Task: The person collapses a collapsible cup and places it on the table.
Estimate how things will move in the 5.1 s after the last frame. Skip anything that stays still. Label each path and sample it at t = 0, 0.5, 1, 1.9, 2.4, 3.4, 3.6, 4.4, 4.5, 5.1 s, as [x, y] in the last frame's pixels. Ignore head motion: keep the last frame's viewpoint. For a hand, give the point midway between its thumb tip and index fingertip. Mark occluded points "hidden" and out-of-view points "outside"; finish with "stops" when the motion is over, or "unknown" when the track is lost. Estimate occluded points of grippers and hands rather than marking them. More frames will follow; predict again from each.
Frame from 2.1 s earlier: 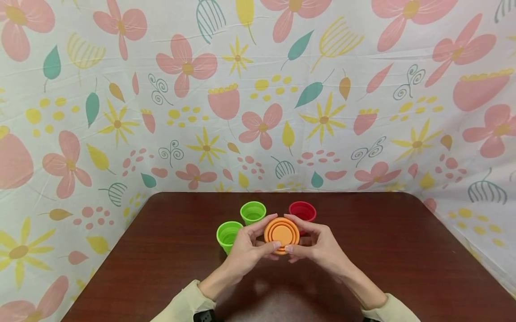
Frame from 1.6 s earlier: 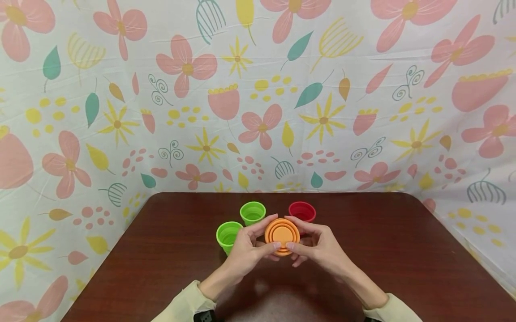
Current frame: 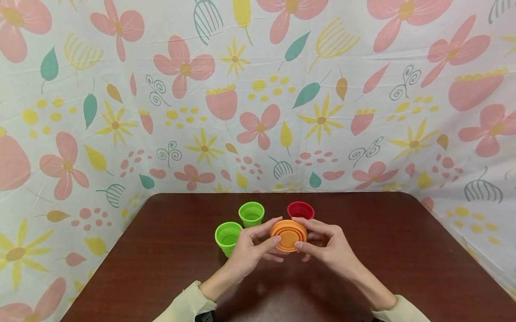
orange collapsible cup: [289, 236] [290, 236] [289, 235] [288, 235] [289, 237] [292, 240] [293, 240] [313, 240] [317, 242] [336, 242]
left hand: [290, 228] [291, 230] [291, 232] [292, 231] [294, 234] [297, 239] [298, 239] [307, 241] [309, 243] [326, 248]
right hand: [302, 233] [303, 233] [303, 230] [303, 235] [301, 236] [302, 241] [302, 240] [322, 240] [326, 240] [343, 241]

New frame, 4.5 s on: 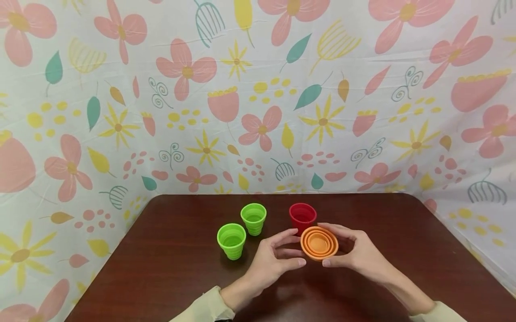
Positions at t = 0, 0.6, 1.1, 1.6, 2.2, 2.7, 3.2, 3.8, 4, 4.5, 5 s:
orange collapsible cup: [319, 243] [338, 244] [345, 246] stops
left hand: [311, 245] [328, 250] [336, 253] [339, 251] [339, 251] [340, 251] [338, 251] [328, 252] [321, 253] [310, 257] [305, 254]
right hand: [328, 241] [345, 242] [353, 244] [354, 245] [357, 247] [358, 248] [358, 248] [336, 248] [326, 252] [314, 256] [306, 255]

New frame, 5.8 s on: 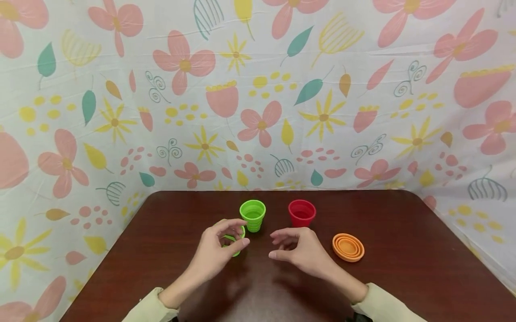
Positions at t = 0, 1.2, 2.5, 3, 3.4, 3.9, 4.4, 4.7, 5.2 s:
green collapsible cup: [232, 239] [230, 237] [243, 249] [244, 250] [248, 250] [254, 246] [263, 245] [267, 245] [272, 246]
left hand: [257, 233] [231, 231] [244, 243] [246, 244] [249, 244] [256, 241] [264, 241] [269, 240] [273, 239]
right hand: [278, 246] [248, 235] [258, 246] [259, 246] [261, 246] [267, 242] [277, 240] [281, 240] [286, 240]

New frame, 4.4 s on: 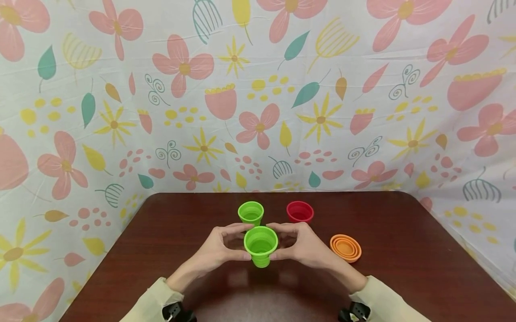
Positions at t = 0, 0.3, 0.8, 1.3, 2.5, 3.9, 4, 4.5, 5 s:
green collapsible cup: [261, 246] [265, 246] [269, 246] [273, 247] [274, 250] [275, 254] [275, 254] [276, 250] [276, 247]
left hand: [262, 242] [267, 241] [271, 240] [275, 240] [277, 238] [277, 239] [277, 239] [277, 236] [278, 233]
right hand: [275, 241] [279, 241] [284, 241] [287, 240] [290, 237] [293, 241] [293, 240] [293, 234] [292, 233]

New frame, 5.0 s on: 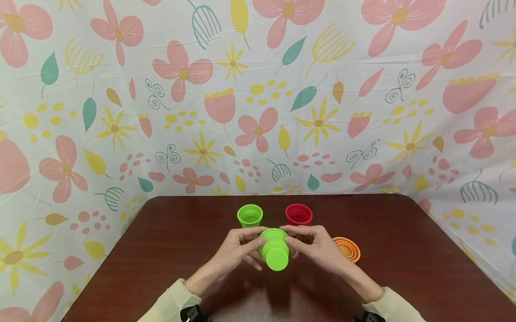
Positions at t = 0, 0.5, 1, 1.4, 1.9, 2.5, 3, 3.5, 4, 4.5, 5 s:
green collapsible cup: [275, 249] [276, 250] [276, 251] [277, 253] [276, 253] [273, 247] [273, 247] [274, 245] [277, 244] [274, 244] [269, 241]

